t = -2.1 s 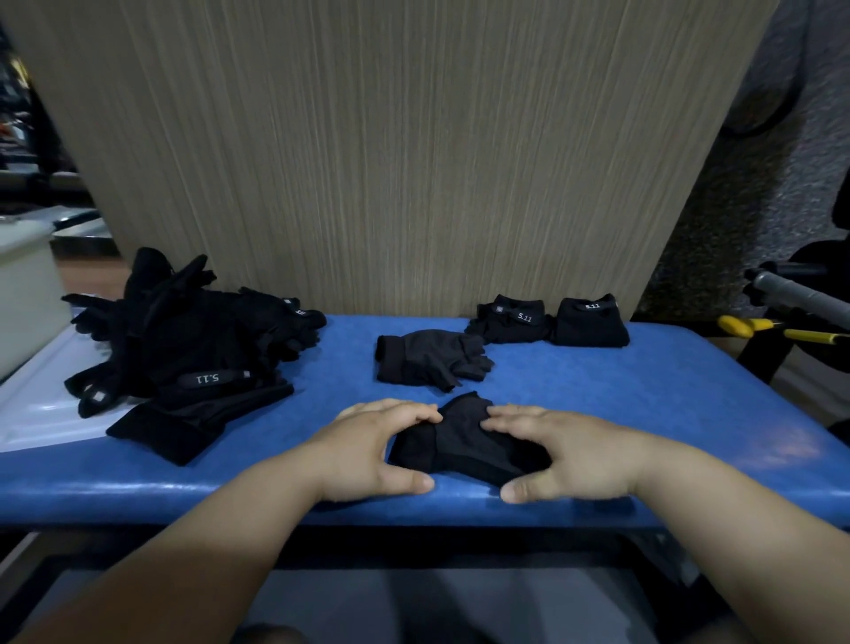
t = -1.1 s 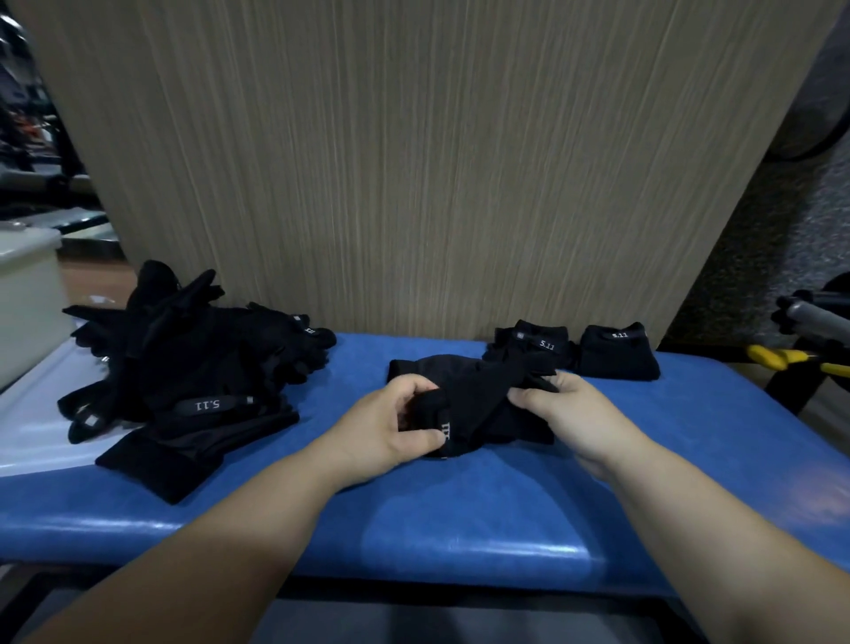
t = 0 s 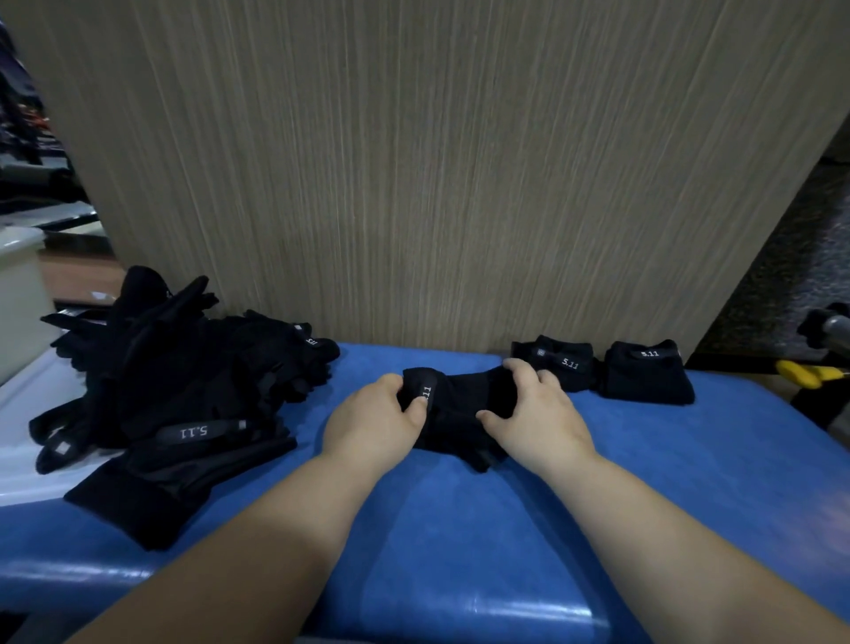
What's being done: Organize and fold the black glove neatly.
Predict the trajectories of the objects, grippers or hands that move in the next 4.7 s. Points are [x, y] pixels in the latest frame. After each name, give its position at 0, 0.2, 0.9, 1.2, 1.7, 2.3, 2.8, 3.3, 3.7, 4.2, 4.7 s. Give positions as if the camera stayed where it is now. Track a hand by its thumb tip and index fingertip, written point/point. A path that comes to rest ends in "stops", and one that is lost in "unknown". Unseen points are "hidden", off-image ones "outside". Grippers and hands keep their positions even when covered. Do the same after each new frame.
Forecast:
black fingerless glove: [460, 406] [463, 420] [489, 508] [496, 504] [491, 489] [477, 476] [476, 484] [473, 476] [474, 497] [479, 500] [474, 486]
black fingerless glove: [474, 450] [466, 466] [512, 606] [518, 617] [509, 607] [487, 585] [488, 583] [482, 584] hidden hidden hidden
left hand: [420, 388]/[404, 388] [422, 399]/[412, 390] [467, 445]/[417, 448] [478, 484]/[410, 485] [460, 474]/[422, 473] [434, 459]/[415, 445] [419, 478]/[453, 428] [414, 476]/[456, 440] [398, 471]/[434, 480] [475, 490]/[447, 475] [465, 482]/[449, 451]
right hand: [479, 407]/[506, 352] [478, 429]/[497, 378] [488, 492]/[532, 485] [495, 473]/[512, 474] [505, 464]/[496, 459] [512, 461]/[492, 447] [534, 479]/[497, 470] [514, 480]/[490, 468] [536, 480]/[497, 485] [502, 455]/[501, 481] [489, 492]/[492, 467]

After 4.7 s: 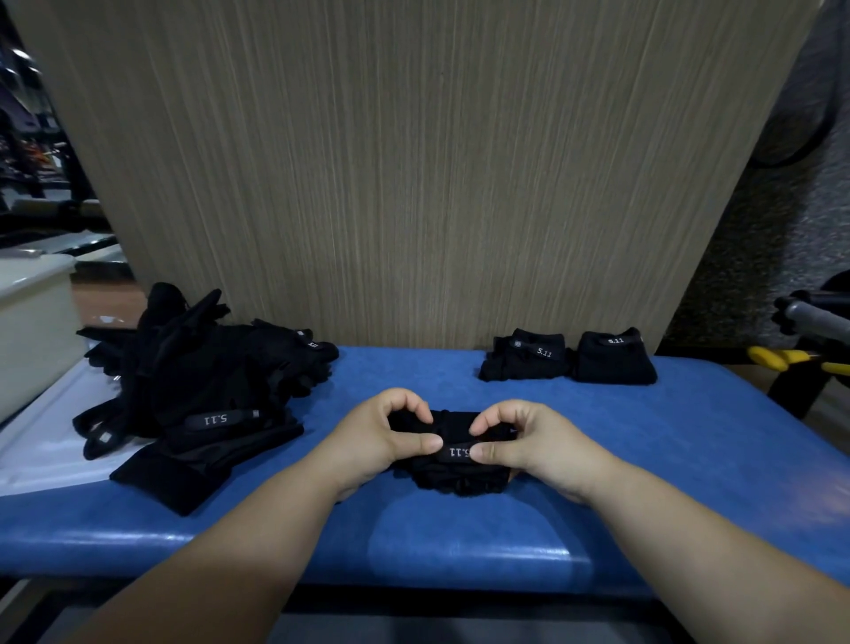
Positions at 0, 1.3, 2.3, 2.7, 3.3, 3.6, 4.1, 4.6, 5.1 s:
black fingerless glove: [456, 451] [442, 393] [420, 353] [424, 356] [438, 357] [439, 354] [448, 358] [441, 357] [441, 357]
left hand: [447, 447]/[433, 423] [440, 377]/[442, 365] [408, 355]/[391, 338] [400, 359]/[400, 323] [419, 372]/[423, 340] [424, 374]/[426, 336] [438, 381]/[437, 344] [411, 403]/[401, 360] [246, 435]/[245, 422]
right hand: [469, 457]/[471, 436] [448, 366]/[471, 331] [436, 373]/[438, 362] [439, 365]/[433, 340] [469, 369]/[452, 338] [465, 372]/[451, 337] [466, 373]/[455, 345] [447, 360]/[434, 341] [306, 408]/[301, 401]

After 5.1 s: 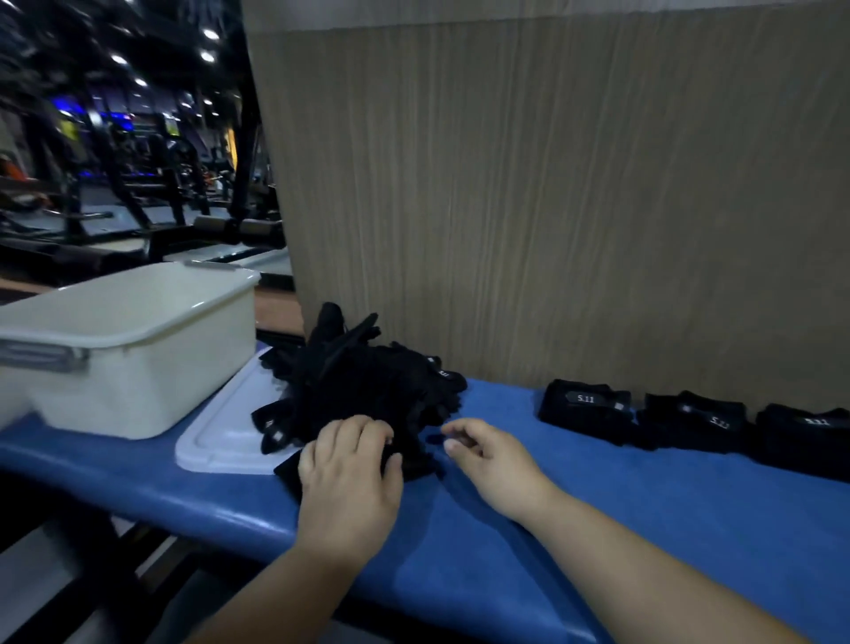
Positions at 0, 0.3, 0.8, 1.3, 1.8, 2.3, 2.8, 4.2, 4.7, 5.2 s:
black fingerless glove: [396, 441] [396, 441] [396, 441] [389, 457] [387, 447] [406, 448] [508, 415] [573, 548] [585, 539] [562, 544]
left hand: [394, 457]/[391, 443] [371, 462]/[384, 425] [378, 470]/[376, 429] [368, 461]/[376, 424] [370, 462]/[380, 426] [379, 478]/[389, 421] [481, 423]/[490, 409] [522, 460]/[487, 499] [515, 472]/[497, 539] [547, 504]/[523, 513]
right hand: [445, 439]/[437, 430] [395, 455]/[414, 418] [408, 455]/[414, 466] [405, 452]/[417, 427] [391, 448]/[405, 412] [421, 440]/[432, 447] [543, 391]/[519, 387] [567, 490]/[591, 475] [569, 508]/[610, 488] [567, 519]/[574, 495]

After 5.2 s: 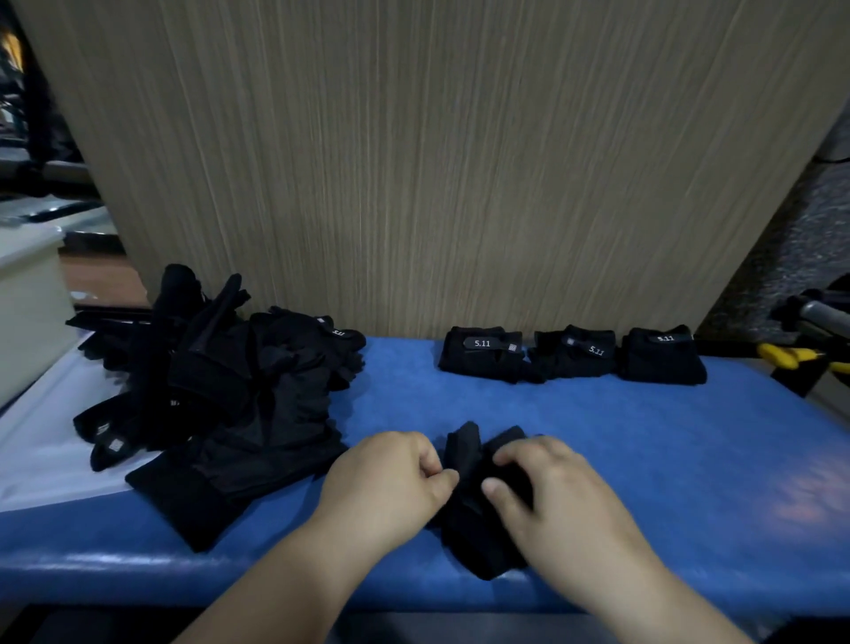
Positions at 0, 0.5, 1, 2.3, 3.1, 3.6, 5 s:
black fingerless glove: [478, 502] [456, 468] [473, 475] [485, 525] stops
black fingerless glove: [246, 458] [246, 458] [246, 458] [246, 458] [246, 458] [276, 450] [438, 416]
left hand: [460, 462]/[437, 475] [402, 434]/[391, 453] [445, 452]/[448, 432] [474, 494]/[459, 428] [425, 484]/[435, 429] [292, 473]/[274, 452] [387, 406]/[379, 377]
right hand: [481, 474]/[485, 447] [477, 457]/[477, 393] [466, 495]/[462, 443] [515, 507]/[490, 422] [504, 491]/[499, 415] [343, 464]/[339, 430] [447, 355]/[441, 338]

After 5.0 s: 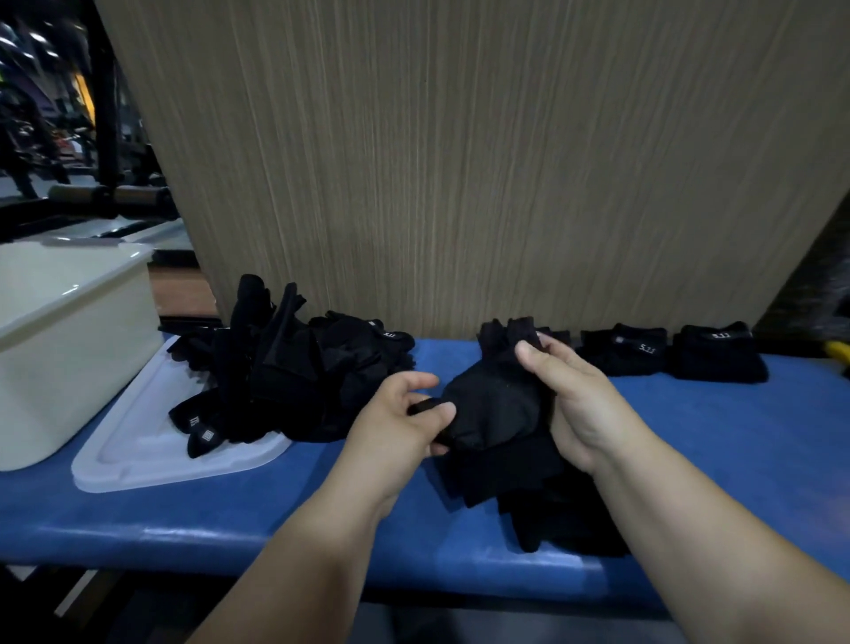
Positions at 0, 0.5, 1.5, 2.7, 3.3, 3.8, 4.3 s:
black fingerless glove: [498, 412] [593, 425] [560, 441] [567, 445] [534, 472] [513, 424] [548, 457]
left hand: [449, 402]/[438, 375] [509, 402]/[508, 359] [508, 426]/[540, 400] [522, 424]/[527, 388] [489, 370]/[514, 392] [488, 404]/[498, 382] [512, 427]/[481, 372]
right hand: [507, 353]/[498, 338] [601, 393]/[596, 367] [551, 444]/[572, 383] [592, 405]/[574, 422] [511, 393]/[499, 386] [548, 388]/[546, 402] [556, 430]/[562, 415]

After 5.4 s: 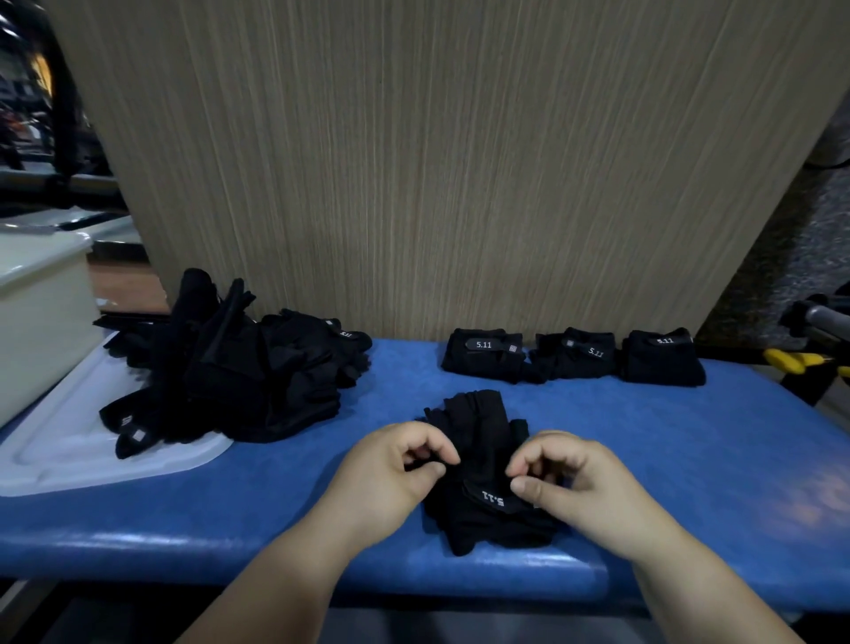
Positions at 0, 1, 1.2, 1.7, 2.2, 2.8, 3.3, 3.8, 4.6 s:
black fingerless glove: [485, 534] [491, 483] [483, 468] [485, 470] [484, 467] [486, 475] [489, 484] [506, 482] [581, 452]
black fingerless glove: [483, 465] [475, 437] [475, 430] hidden hidden hidden hidden hidden hidden
left hand: [440, 466]/[457, 470] [453, 483]/[460, 478] [454, 487]/[457, 457] [454, 446]/[446, 449] [455, 434]/[445, 411] [455, 459]/[480, 447] [453, 479]/[447, 421] [460, 476]/[464, 423] [523, 445]/[523, 385]
right hand: [510, 487]/[512, 481] [511, 561]/[487, 474] [501, 508]/[494, 475] [503, 469]/[511, 468] [498, 449]/[513, 433] [494, 460]/[479, 412] [505, 472]/[501, 426] [506, 444]/[509, 427] [567, 429]/[578, 422]

